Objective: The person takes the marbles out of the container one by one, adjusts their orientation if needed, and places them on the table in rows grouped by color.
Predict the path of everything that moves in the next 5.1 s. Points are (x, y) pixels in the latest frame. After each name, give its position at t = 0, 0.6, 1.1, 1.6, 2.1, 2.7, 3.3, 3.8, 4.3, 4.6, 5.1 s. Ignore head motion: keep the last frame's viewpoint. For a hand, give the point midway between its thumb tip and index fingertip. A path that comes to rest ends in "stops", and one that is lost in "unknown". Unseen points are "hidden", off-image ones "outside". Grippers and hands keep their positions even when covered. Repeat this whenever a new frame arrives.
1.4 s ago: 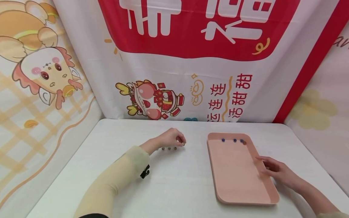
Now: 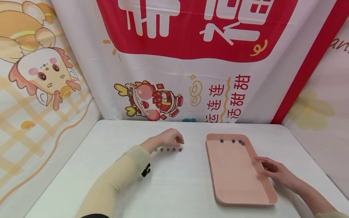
brown glass marble: (243, 144) (243, 144) (243, 144) (243, 144) (243, 144) (243, 142) (241, 145) (240, 147) (239, 149) (237, 148) (226, 146)
left hand: (179, 145) (193, 139) (216, 143) (232, 145) (238, 143) (241, 145) (240, 147) (235, 147) (237, 149) (234, 149) (224, 147)

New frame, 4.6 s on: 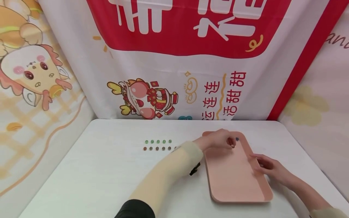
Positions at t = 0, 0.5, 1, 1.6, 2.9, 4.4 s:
brown glass marble: (233, 146) (221, 144) (208, 142) (192, 142) (183, 148) (183, 147)
left hand: (230, 147) (220, 145) (206, 143) (190, 142) (182, 148) (211, 136)

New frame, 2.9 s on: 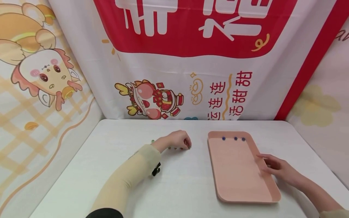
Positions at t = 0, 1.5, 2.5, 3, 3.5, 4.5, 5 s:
left hand: (187, 148) (216, 136) (227, 139) (225, 142) stops

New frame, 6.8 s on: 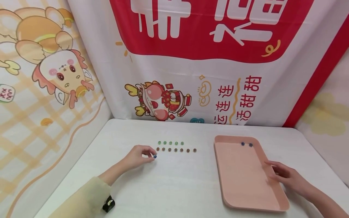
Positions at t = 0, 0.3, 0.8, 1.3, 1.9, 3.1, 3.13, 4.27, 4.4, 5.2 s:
left hand: (154, 156) (150, 155) (153, 156) (154, 157) (155, 156) (200, 140) (202, 140) (235, 141) (236, 142) (241, 144)

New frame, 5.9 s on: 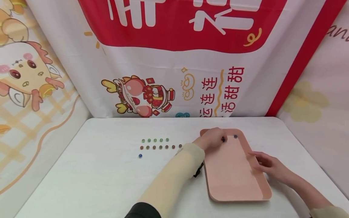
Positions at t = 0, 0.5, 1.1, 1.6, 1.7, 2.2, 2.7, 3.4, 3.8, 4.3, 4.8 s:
blue glass marble: (224, 140) (226, 140) (215, 145) (194, 150) (189, 152) (162, 155) (147, 151) (147, 154) stops
left hand: (222, 140) (224, 141) (214, 145) (192, 151) (188, 152) (161, 155) (146, 152) (144, 155) (145, 157) (144, 157) (144, 144)

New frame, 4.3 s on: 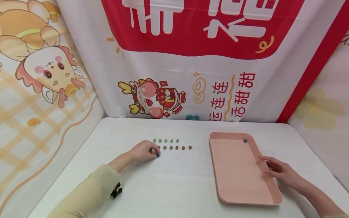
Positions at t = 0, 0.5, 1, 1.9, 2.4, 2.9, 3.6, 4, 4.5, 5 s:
left hand: (156, 156) (156, 143) (183, 139) (233, 140) (241, 140) unknown

